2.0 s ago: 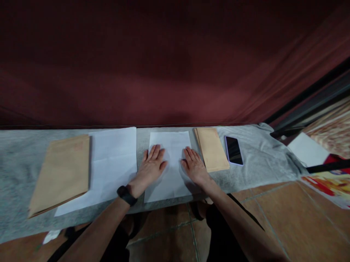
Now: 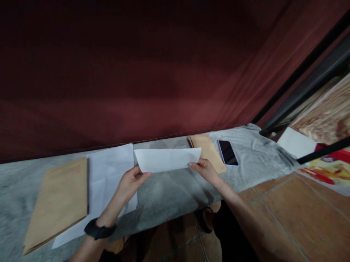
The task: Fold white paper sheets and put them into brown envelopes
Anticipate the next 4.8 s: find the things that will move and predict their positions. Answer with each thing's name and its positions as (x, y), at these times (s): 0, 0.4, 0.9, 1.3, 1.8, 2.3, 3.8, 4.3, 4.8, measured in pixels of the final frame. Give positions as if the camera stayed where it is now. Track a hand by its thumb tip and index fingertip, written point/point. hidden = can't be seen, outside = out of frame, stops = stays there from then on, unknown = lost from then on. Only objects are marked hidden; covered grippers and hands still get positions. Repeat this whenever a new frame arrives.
white paper sheet: (168, 159) (167, 146) (168, 174) (163, 174) (159, 169) (161, 172) (162, 168) (160, 165) (160, 165)
left hand: (152, 171)/(150, 169) (143, 159)/(139, 165) (152, 167)/(149, 162) (145, 170)/(145, 163) (142, 171)/(139, 166) (143, 174)/(139, 162) (146, 181)/(147, 181) (142, 171)/(139, 178) (142, 170)/(139, 171)
right hand: (190, 164)/(187, 166) (196, 159)/(193, 155) (187, 169)/(186, 168) (193, 180)/(179, 170) (193, 193)/(175, 179) (187, 186)/(174, 178) unknown

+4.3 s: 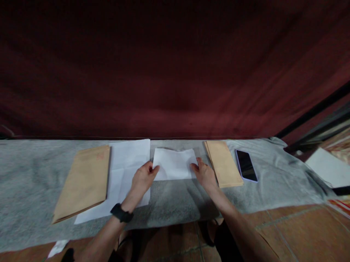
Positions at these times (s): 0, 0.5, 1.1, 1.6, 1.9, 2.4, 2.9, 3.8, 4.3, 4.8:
left hand: (158, 167)/(154, 174) (157, 166)/(154, 166) (156, 166)/(153, 163) (175, 167)/(175, 158) (173, 167)/(176, 156) (172, 164)/(168, 153) (170, 163)/(164, 154) (159, 162)/(158, 152) (160, 164)/(161, 155) (178, 164)/(175, 154)
right hand: (193, 165)/(196, 161) (194, 164)/(196, 155) (176, 170)/(176, 159) (181, 166)/(177, 158) (178, 160)/(176, 154) (180, 161)/(182, 152) (187, 159)/(192, 151) (175, 165)/(175, 155) (176, 166)/(175, 156) (180, 166)/(176, 155)

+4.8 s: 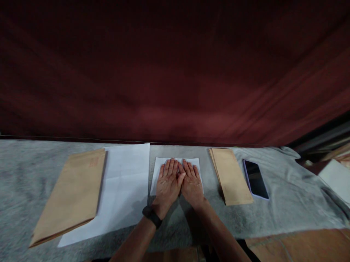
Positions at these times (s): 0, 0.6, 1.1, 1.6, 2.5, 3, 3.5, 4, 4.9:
left hand: (181, 175)/(178, 162) (174, 173)/(169, 161) (172, 174)/(172, 162) (172, 173)/(168, 161) (170, 178)/(166, 164) (180, 188)/(182, 172) (177, 187)/(179, 172) (177, 185)/(174, 171) (172, 184)/(168, 170)
right hand: (183, 176)/(179, 164) (192, 170)/(196, 161) (176, 176)/(176, 165) (183, 173)/(185, 162) (192, 174)/(196, 163) (177, 185)/(177, 170) (180, 185)/(181, 171) (186, 183)/(188, 169) (198, 179)/(200, 167)

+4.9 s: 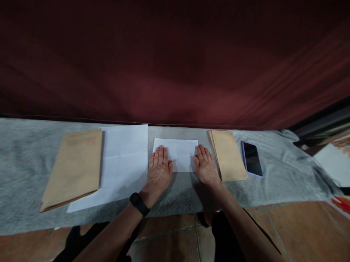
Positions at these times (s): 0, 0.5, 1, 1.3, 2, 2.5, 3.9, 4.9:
left hand: (171, 162)/(166, 149) (176, 161)/(177, 147) (176, 155)/(177, 144) (174, 153)/(173, 142) (171, 152)/(166, 140) (165, 153)/(161, 141) (173, 163)/(171, 150) (173, 163)/(171, 151)
right hand: (196, 158)/(198, 148) (180, 158)/(179, 147) (179, 154)/(178, 145) (180, 152)/(181, 143) (189, 151)/(195, 141) (195, 152)/(202, 142) (187, 159)/(189, 148) (192, 157)/(195, 146)

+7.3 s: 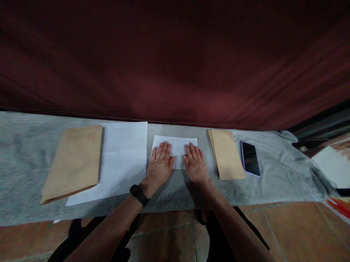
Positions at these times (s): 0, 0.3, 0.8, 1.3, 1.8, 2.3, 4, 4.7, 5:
white paper sheet: (175, 152) (175, 152) (175, 153) (175, 152) (175, 152) (175, 152) (181, 147) (176, 143) (176, 146)
left hand: (173, 158)/(171, 145) (171, 157)/(168, 145) (169, 157)/(165, 145) (170, 155)/(167, 143) (174, 155)/(175, 143) (170, 152)/(167, 140) (172, 154)/(184, 150) (158, 140)/(160, 142) (166, 151)/(162, 140)
right hand: (185, 157)/(186, 146) (189, 157)/(190, 146) (192, 156)/(193, 146) (184, 154)/(185, 142) (179, 154)/(179, 145) (187, 151)/(191, 142) (201, 145)/(200, 146) (196, 153)/(198, 150) (192, 154)/(193, 154)

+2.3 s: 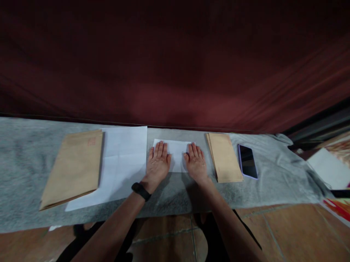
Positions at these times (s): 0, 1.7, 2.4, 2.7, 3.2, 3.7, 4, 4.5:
white paper sheet: (174, 156) (180, 151) (175, 147) (175, 149) (179, 157) (187, 151) (185, 137) (179, 157)
left hand: (169, 155)/(166, 144) (171, 158)/(183, 154) (158, 145)/(159, 146) (165, 155)/(161, 144) (168, 157)/(167, 146) (169, 157)/(168, 155) (162, 145)/(161, 144) (155, 169)/(167, 166)
right hand: (186, 155)/(190, 145) (199, 149)/(198, 149) (194, 156)/(196, 154) (191, 158)/(192, 157) (196, 150)/(194, 150) (201, 149)/(202, 145) (207, 144)/(204, 145) (199, 154)/(200, 150)

